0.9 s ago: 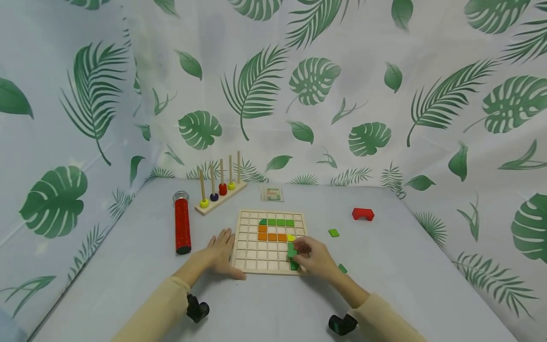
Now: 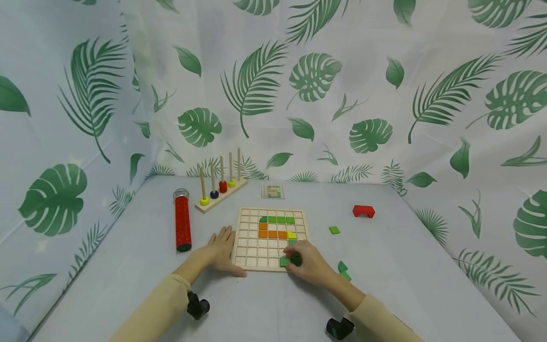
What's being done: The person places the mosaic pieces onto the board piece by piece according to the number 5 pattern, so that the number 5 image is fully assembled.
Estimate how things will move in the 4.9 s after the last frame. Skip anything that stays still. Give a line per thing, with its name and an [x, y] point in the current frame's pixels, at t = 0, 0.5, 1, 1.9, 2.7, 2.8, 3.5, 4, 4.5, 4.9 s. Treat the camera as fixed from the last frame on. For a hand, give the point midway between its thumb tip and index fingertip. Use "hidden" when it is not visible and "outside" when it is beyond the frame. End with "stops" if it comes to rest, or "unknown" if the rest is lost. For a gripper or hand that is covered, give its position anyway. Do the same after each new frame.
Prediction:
green square tile: [345, 276] [345, 276] [345, 276] [345, 276] [342, 274] [342, 274] [335, 257] [309, 251] [283, 254] [274, 260]
right hand: [294, 259] [296, 257] [322, 248] [353, 265] [351, 271] [351, 270] [345, 254] [320, 248] [294, 251] [283, 257]

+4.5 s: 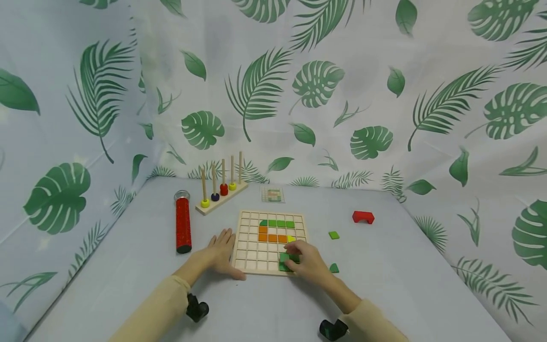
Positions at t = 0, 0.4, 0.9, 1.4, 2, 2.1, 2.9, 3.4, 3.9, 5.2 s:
green square tile: [284, 257] [274, 264] stops
green quarter-circle tile: [334, 269] [334, 269] [334, 269] [335, 267] [336, 266] [337, 265] [334, 263] [313, 254] [285, 250] [263, 263]
right hand: [294, 255] [283, 260] [283, 261] [310, 255] [334, 261] [337, 261] [339, 259] [319, 251] [292, 246] [270, 259]

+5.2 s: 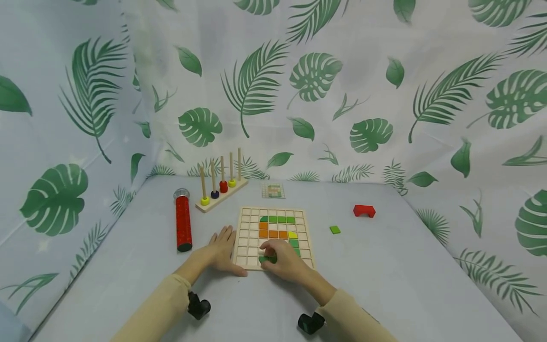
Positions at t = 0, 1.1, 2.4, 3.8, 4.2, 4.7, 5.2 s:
lime green square tile: [335, 229] hidden [334, 231] [266, 248] stops
right hand: [270, 255] [328, 226] [344, 230] [277, 245] stops

